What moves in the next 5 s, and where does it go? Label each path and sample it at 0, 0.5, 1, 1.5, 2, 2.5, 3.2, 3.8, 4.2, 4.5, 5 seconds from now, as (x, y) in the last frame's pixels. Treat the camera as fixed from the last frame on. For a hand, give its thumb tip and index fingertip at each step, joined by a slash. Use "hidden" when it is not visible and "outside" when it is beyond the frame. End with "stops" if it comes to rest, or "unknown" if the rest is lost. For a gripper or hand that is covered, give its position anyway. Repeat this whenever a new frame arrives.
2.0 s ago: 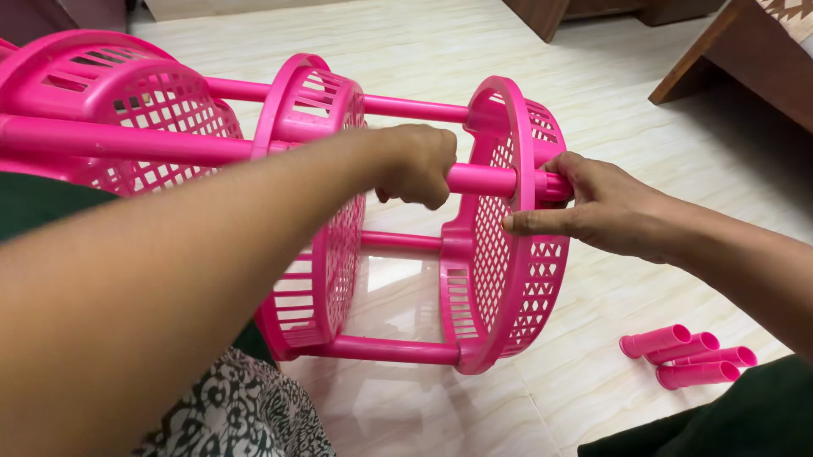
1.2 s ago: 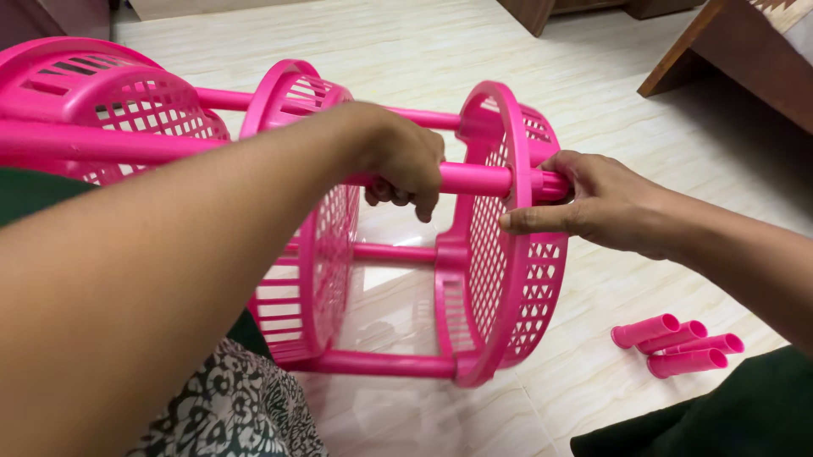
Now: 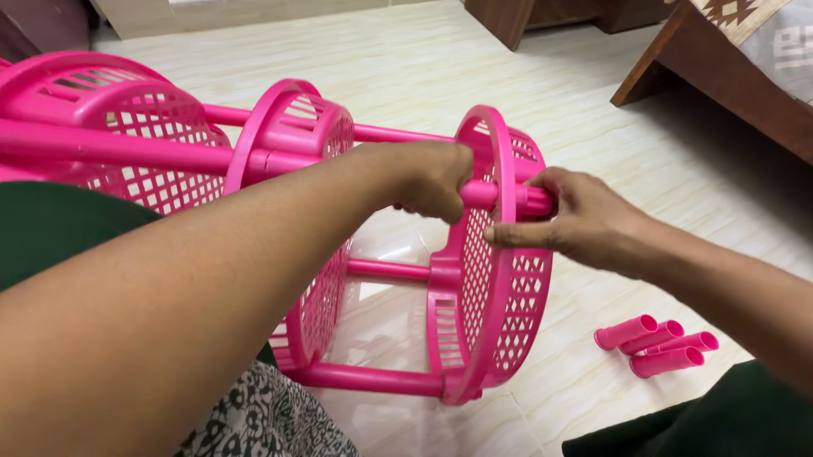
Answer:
pink plastic tiered basket rack: (305, 228) (307, 227) (292, 217) (295, 236) (306, 237) (307, 253) (333, 201) (329, 211) (322, 226) (325, 237) (324, 246)
left hand: (443, 220)/(429, 214) (456, 238)/(447, 225) (444, 215)/(447, 213) (451, 262)/(451, 245) (458, 300)/(457, 275) (313, 107)/(288, 98) (310, 163)/(290, 183) (444, 199)/(459, 167) (448, 219)/(450, 210) (448, 255)/(426, 241) (432, 260)/(419, 245)
right hand: (488, 234)/(515, 201) (492, 244)/(512, 204) (489, 243)/(508, 202) (488, 297)/(517, 239) (495, 323)/(528, 262) (544, 241)/(590, 242) (501, 278)/(509, 283) (547, 248)/(578, 229) (540, 239)/(539, 221) (548, 243)/(544, 218) (541, 248)/(538, 218)

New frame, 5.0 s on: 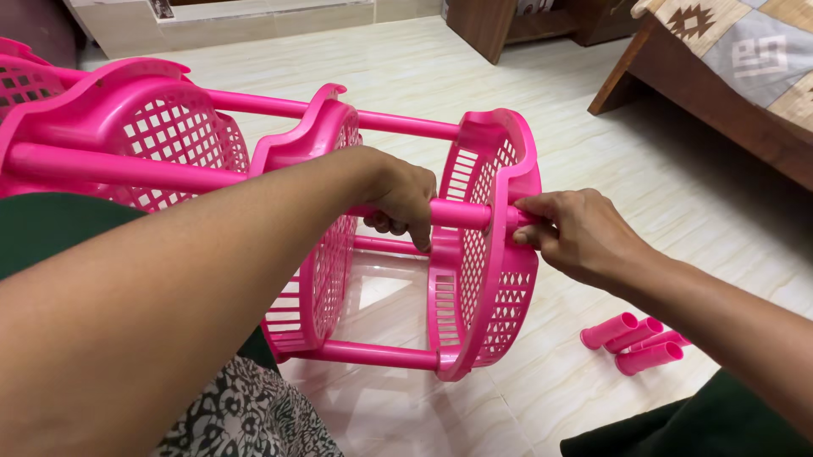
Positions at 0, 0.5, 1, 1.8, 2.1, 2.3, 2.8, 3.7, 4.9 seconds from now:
pink plastic tiered basket rack: (315, 235) (304, 236) (299, 226) (296, 242) (327, 211) (341, 186) (297, 202) (294, 208) (296, 223)
left hand: (417, 246)/(404, 233) (405, 245)/(392, 234) (432, 243)/(422, 208) (329, 123)/(314, 131) (332, 120)/(317, 142) (344, 156)/(314, 183) (416, 188)/(415, 175) (426, 220)/(428, 206) (413, 242)/(404, 238)
right hand: (516, 230)/(513, 204) (509, 232)/(505, 205) (518, 242)/(514, 216) (520, 193)/(516, 181) (523, 217)/(531, 199) (505, 272)/(512, 245) (504, 280)/(528, 264) (497, 213)/(501, 207) (501, 242)/(501, 226)

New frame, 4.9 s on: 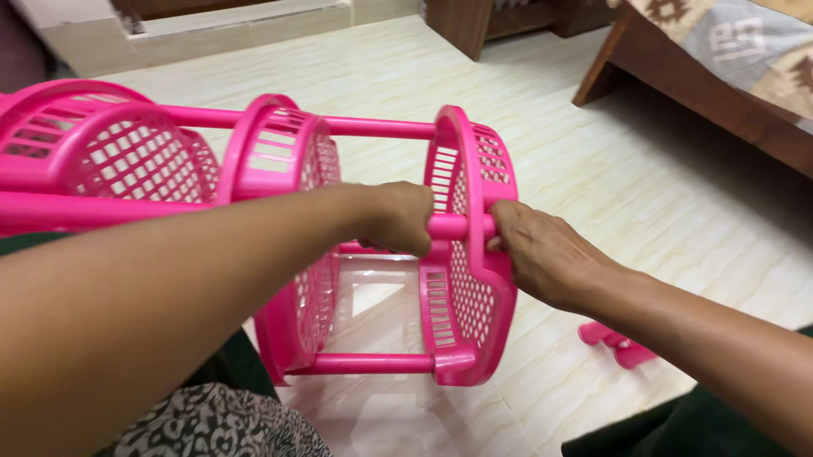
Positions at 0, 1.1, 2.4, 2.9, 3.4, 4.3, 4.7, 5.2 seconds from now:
pink plastic tiered basket rack: (292, 235) (287, 243) (303, 222) (291, 239) (281, 229) (282, 241) (282, 248) (272, 259)
left hand: (412, 250)/(403, 247) (423, 145)/(414, 152) (283, 153)/(251, 131) (385, 199)/(399, 183) (419, 210)/(412, 200) (406, 223)/(405, 216) (429, 223)/(406, 210) (269, 113)/(249, 123)
right hand: (502, 248)/(502, 232) (482, 253)/(500, 246) (476, 281)/(483, 282) (508, 198)/(515, 201) (493, 209)/(511, 210) (512, 227)/(521, 222) (507, 230)/(528, 228) (491, 264)/(490, 232)

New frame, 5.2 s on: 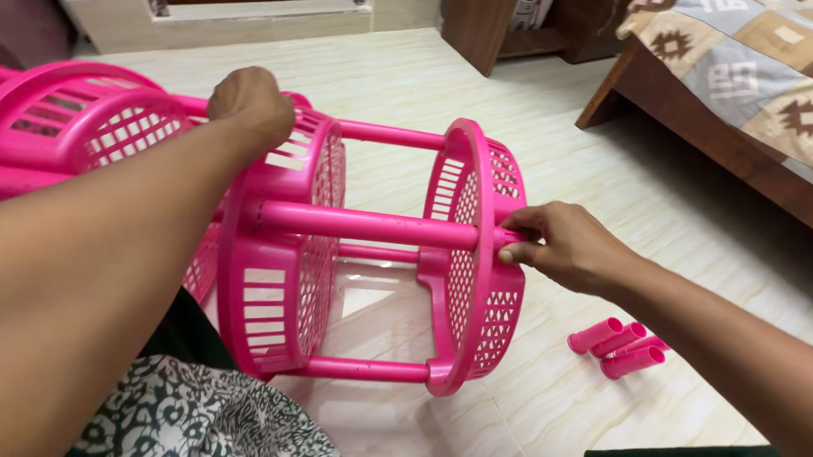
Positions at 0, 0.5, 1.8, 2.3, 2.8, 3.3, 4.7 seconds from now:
pink plastic tiered basket rack: (282, 241) (298, 219) (297, 235) (301, 225) (303, 225) (295, 209) (326, 209)
left hand: (286, 102)/(265, 110) (283, 117)/(265, 138) (367, 155)/(362, 137) (374, 151)/(369, 127) (469, 363)/(463, 317) (472, 280)/(444, 256) (441, 350)/(440, 338)
right hand: (494, 254)/(494, 225) (488, 290)/(495, 270) (484, 163)/(480, 136) (486, 224)/(542, 178) (482, 180)/(505, 190) (549, 214)/(530, 211) (493, 219)/(524, 204)

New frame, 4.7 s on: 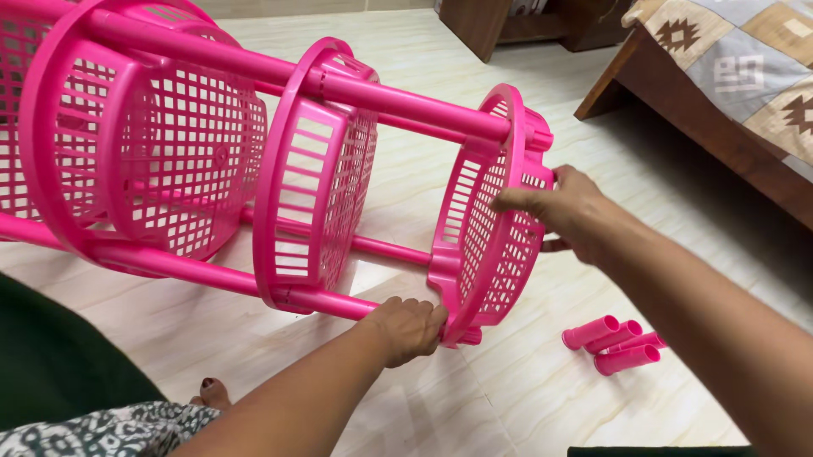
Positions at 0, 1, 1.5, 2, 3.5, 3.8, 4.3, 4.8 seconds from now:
pink plastic tiered basket rack: (318, 184) (317, 179) (287, 167) (282, 180) (302, 155) (315, 135) (286, 145) (293, 133)
left hand: (431, 336)/(430, 323) (505, 241)/(498, 219) (500, 111)/(491, 108) (497, 106)/(489, 111) (423, 271)/(423, 241) (434, 243)/(424, 221) (425, 178)/(396, 173) (413, 272)/(420, 222)
right hand: (495, 203)/(527, 189) (510, 297)/(529, 243) (465, 288)/(455, 292) (449, 277)/(434, 280) (458, 233)/(445, 254) (464, 199)/(506, 198) (436, 240)/(502, 182) (447, 207)/(503, 178)

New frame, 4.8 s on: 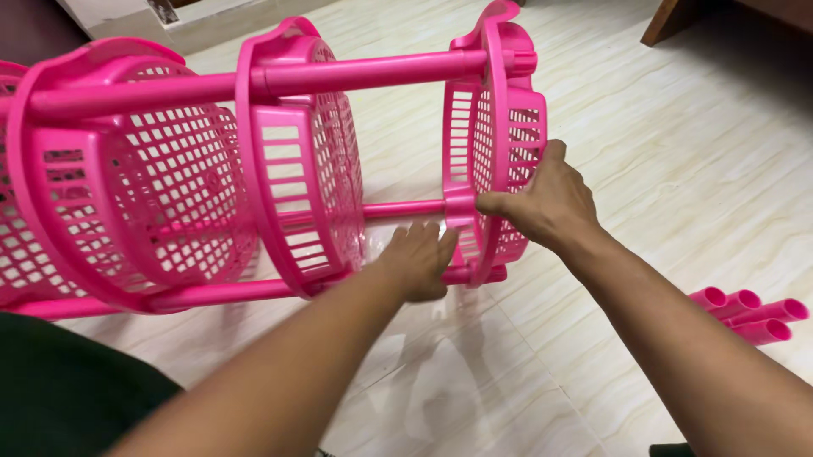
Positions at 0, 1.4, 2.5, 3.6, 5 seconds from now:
pink plastic tiered basket rack: (302, 163) (294, 176) (299, 175) (293, 188) (300, 184)
left hand: (456, 283)/(456, 227) (491, 296)/(465, 278) (486, 284)/(465, 259) (265, 169)/(264, 191) (435, 245)/(433, 231)
right hand: (481, 210)/(543, 163) (503, 185)/(540, 157) (492, 180)/(553, 134) (496, 176)/(551, 136) (518, 85)/(558, 110)

